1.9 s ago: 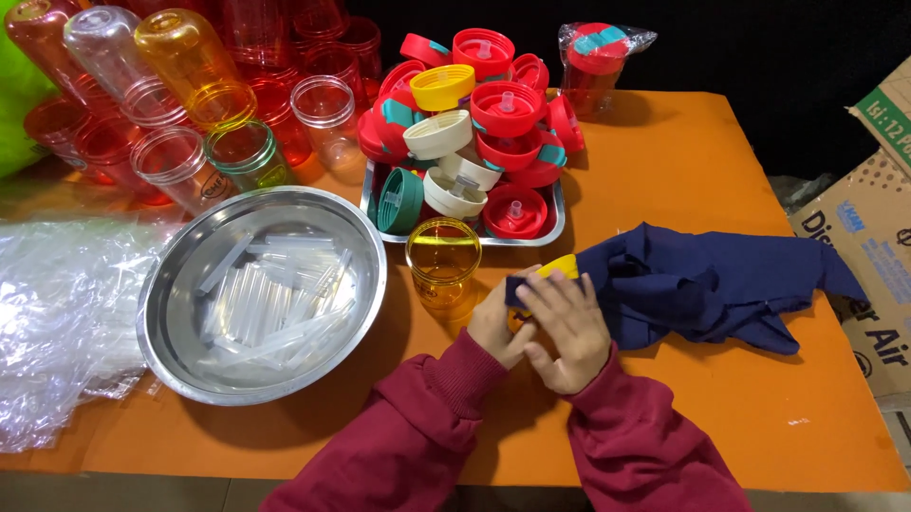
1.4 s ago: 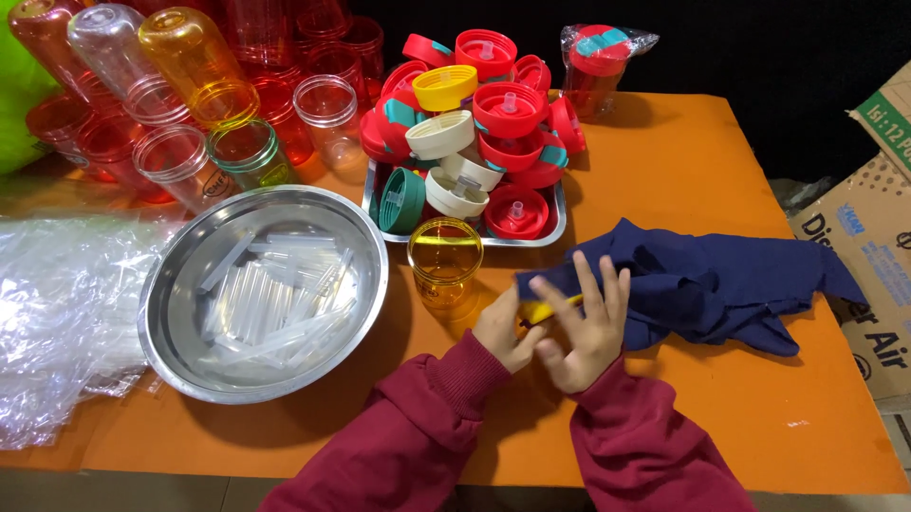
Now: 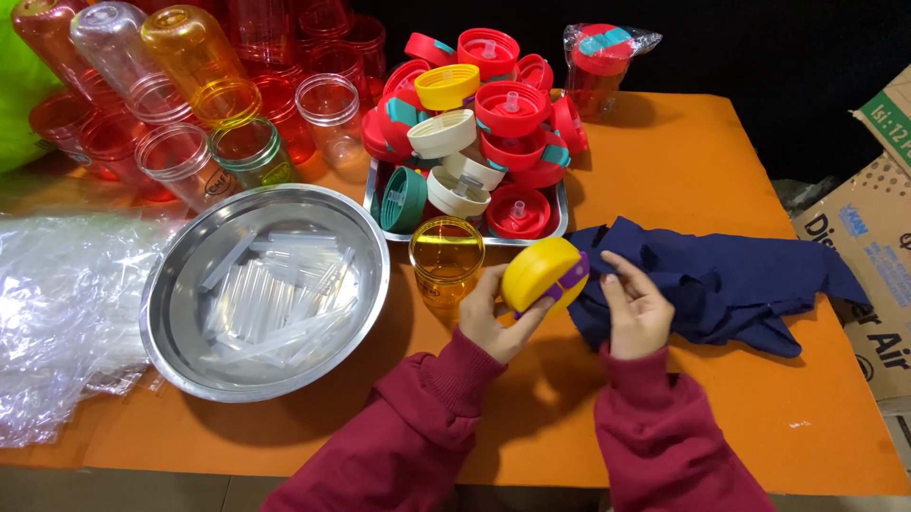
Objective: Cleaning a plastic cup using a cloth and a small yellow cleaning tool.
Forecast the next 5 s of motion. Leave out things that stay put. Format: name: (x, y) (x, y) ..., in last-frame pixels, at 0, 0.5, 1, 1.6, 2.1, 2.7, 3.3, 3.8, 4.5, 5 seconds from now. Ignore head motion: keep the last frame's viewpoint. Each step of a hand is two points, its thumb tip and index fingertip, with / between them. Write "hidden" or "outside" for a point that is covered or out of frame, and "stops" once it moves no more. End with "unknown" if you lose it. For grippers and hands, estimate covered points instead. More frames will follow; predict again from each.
yellow cup lid with purple flip tab: (544, 277) (545, 282) (553, 291) (554, 292) (546, 280) (555, 285) (558, 282) (566, 304) (563, 303) (562, 282)
left hand: (545, 303)/(520, 268) (543, 289)/(513, 234) (531, 299)/(534, 247) (537, 305)/(538, 251) (527, 300)/(523, 244) (546, 317)/(532, 250) (554, 335)/(550, 256) (560, 332)/(561, 265) (561, 331)/(558, 265) (557, 320)/(551, 256)
right hand: (608, 277)/(608, 251) (587, 307)/(563, 287) (566, 337)/(567, 261) (574, 341)/(574, 261) (572, 346)/(563, 267) (582, 336)/(576, 261) (539, 383)/(524, 306) (612, 316)/(591, 264) (585, 340)/(571, 270) (578, 303)/(571, 262)

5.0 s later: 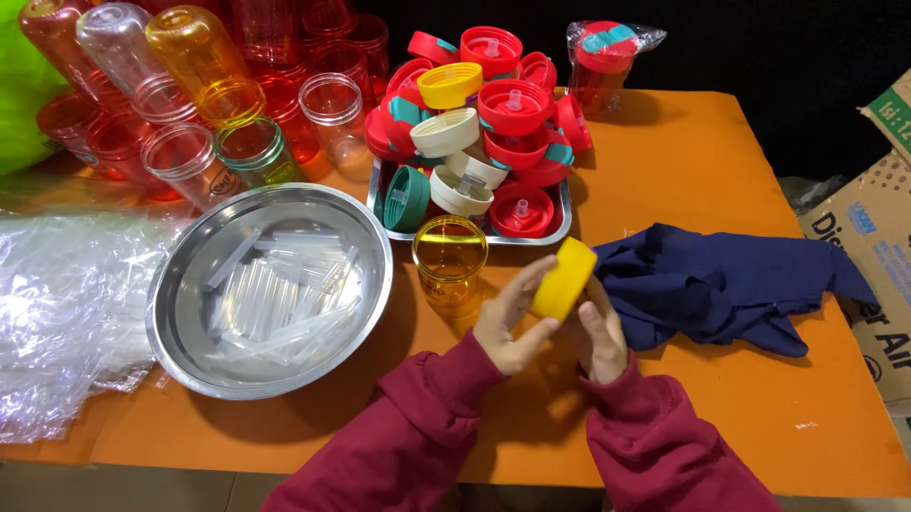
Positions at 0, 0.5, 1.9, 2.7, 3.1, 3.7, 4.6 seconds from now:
yellow cup lid with purple flip tab: (565, 280) (584, 288) hidden (543, 287) (555, 285) (560, 310) (564, 284)
left hand: (560, 318)/(554, 254) (548, 328)/(560, 267) (558, 317)/(551, 269) (542, 314)/(536, 263) (552, 306)/(533, 274) (560, 337)/(546, 301) (549, 329)/(551, 266)
right hand: (581, 301)/(575, 260) (549, 319)/(616, 254) (539, 328)/(546, 278) (567, 327)/(538, 285) (546, 330)/(591, 269) (551, 310)/(556, 283) (548, 319)/(585, 264)

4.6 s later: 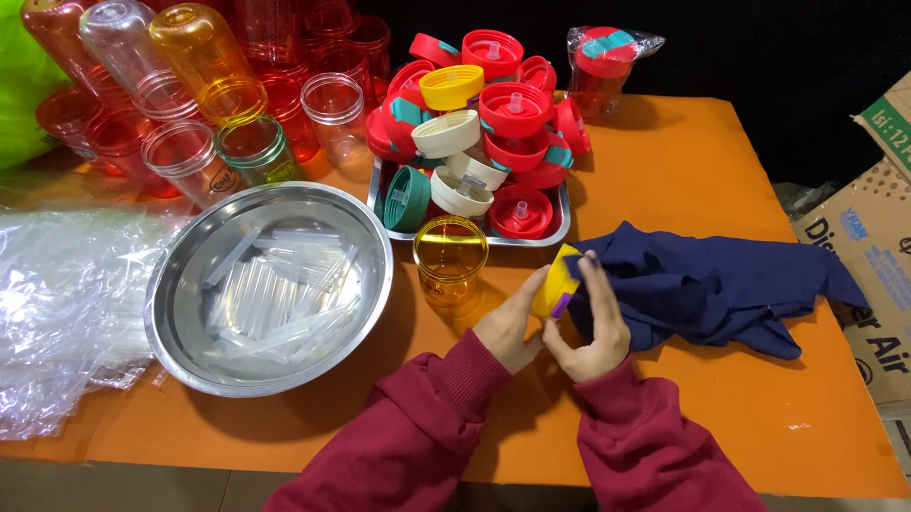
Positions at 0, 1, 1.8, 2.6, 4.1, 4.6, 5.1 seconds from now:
yellow cup lid with purple flip tab: (561, 283) (548, 266) (543, 260) (558, 278) (569, 296) (571, 299) (556, 278)
left hand: (545, 328)/(548, 265) (535, 296)/(523, 253) (531, 290)/(518, 251) (543, 309)/(536, 265) (564, 330)/(554, 284) (570, 333)/(560, 287) (547, 312)/(535, 268)
right hand: (545, 318)/(581, 263) (527, 370)/(541, 286) (524, 358)/(548, 279) (576, 352)/(585, 273) (576, 340)/(604, 260) (577, 351)/(600, 263) (571, 352)/(576, 272)

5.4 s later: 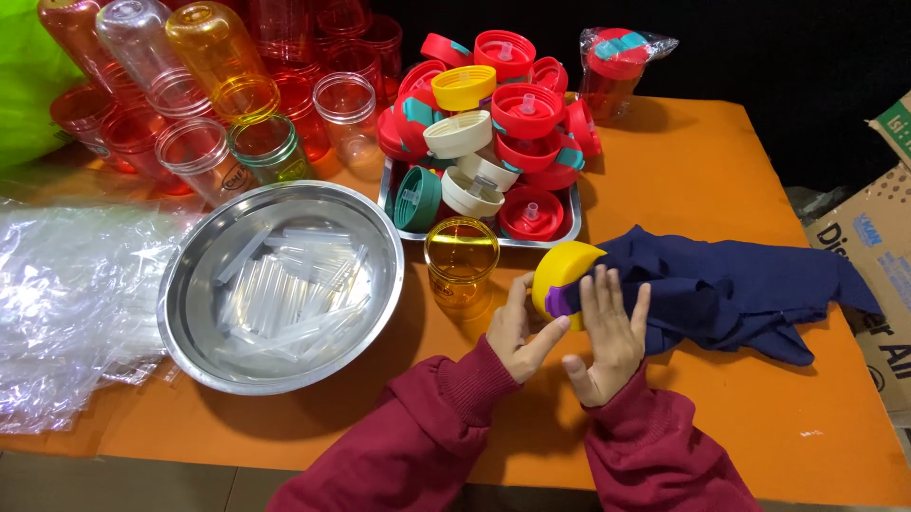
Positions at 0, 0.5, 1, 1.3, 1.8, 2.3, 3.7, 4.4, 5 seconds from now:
yellow cup lid with purple flip tab: (571, 283) (574, 288) (554, 262) (555, 262) (559, 266) (570, 300) (553, 287) stops
left hand: (563, 320)/(549, 274) (563, 322)/(551, 276) (536, 299)/(525, 256) (532, 299)/(524, 258) (545, 312)/(532, 268) (555, 316)/(576, 315) (552, 307)/(530, 263) (542, 307)/(532, 260) (548, 313)/(539, 259)
right hand: (565, 362)/(584, 279) (577, 335)/(599, 272) (555, 370)/(560, 300) (548, 366)/(553, 302) (602, 329)/(612, 274) (575, 306)/(585, 267) (534, 354)/(531, 321) (537, 350)/(549, 314) (539, 342)/(561, 323)

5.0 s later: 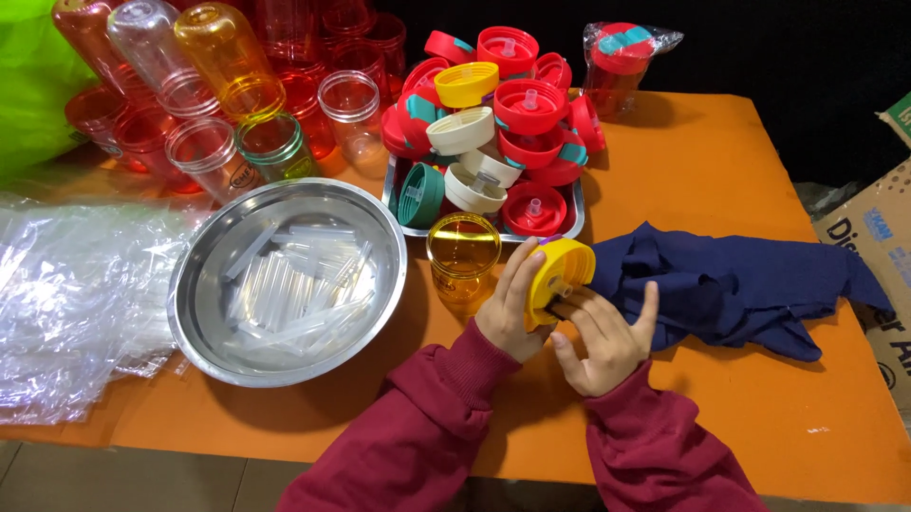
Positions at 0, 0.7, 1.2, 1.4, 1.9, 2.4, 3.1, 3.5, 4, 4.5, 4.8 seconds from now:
left hand: (552, 308)/(542, 253) (553, 311)/(528, 239) (561, 314)/(536, 243) (551, 319)/(528, 240) (562, 314)/(528, 235) (557, 320)/(540, 235) (571, 338)/(549, 237) (563, 342)/(549, 240) (540, 298)/(543, 240) (539, 284)/(547, 243) (538, 281)/(545, 243)
right hand: (542, 336)/(565, 318) (538, 350)/(551, 296) (550, 345)/(561, 307) (531, 366)/(537, 306) (551, 340)/(569, 298) (556, 326)/(576, 293) (563, 346)/(574, 300) (557, 339)/(561, 322) (554, 321)/(557, 312) (533, 334)/(544, 306) (554, 325)/(562, 307)

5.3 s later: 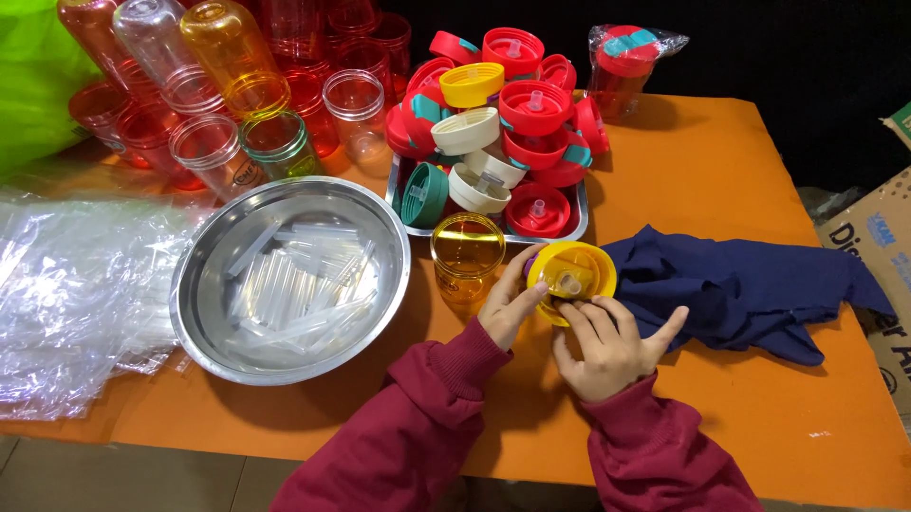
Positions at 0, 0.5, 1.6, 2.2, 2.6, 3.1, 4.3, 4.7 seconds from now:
yellow cup lid with purple flip tab: (571, 283) (577, 282) (574, 283) (572, 272) (575, 276) (588, 292) (572, 281) (573, 281)
left hand: (542, 281)/(544, 241) (545, 283)/(550, 241) (545, 278)/(548, 240) (561, 291)/(546, 242) (546, 277)/(556, 249) (552, 289)/(563, 265) (537, 277)/(550, 255) (540, 273)/(552, 251)
right hand: (564, 322)/(567, 307) (560, 317)/(552, 320) (550, 322)/(544, 315) (575, 312)/(572, 309) (564, 318)/(572, 305) (553, 325)/(559, 307) (565, 320)/(567, 307) (564, 320)/(556, 311)

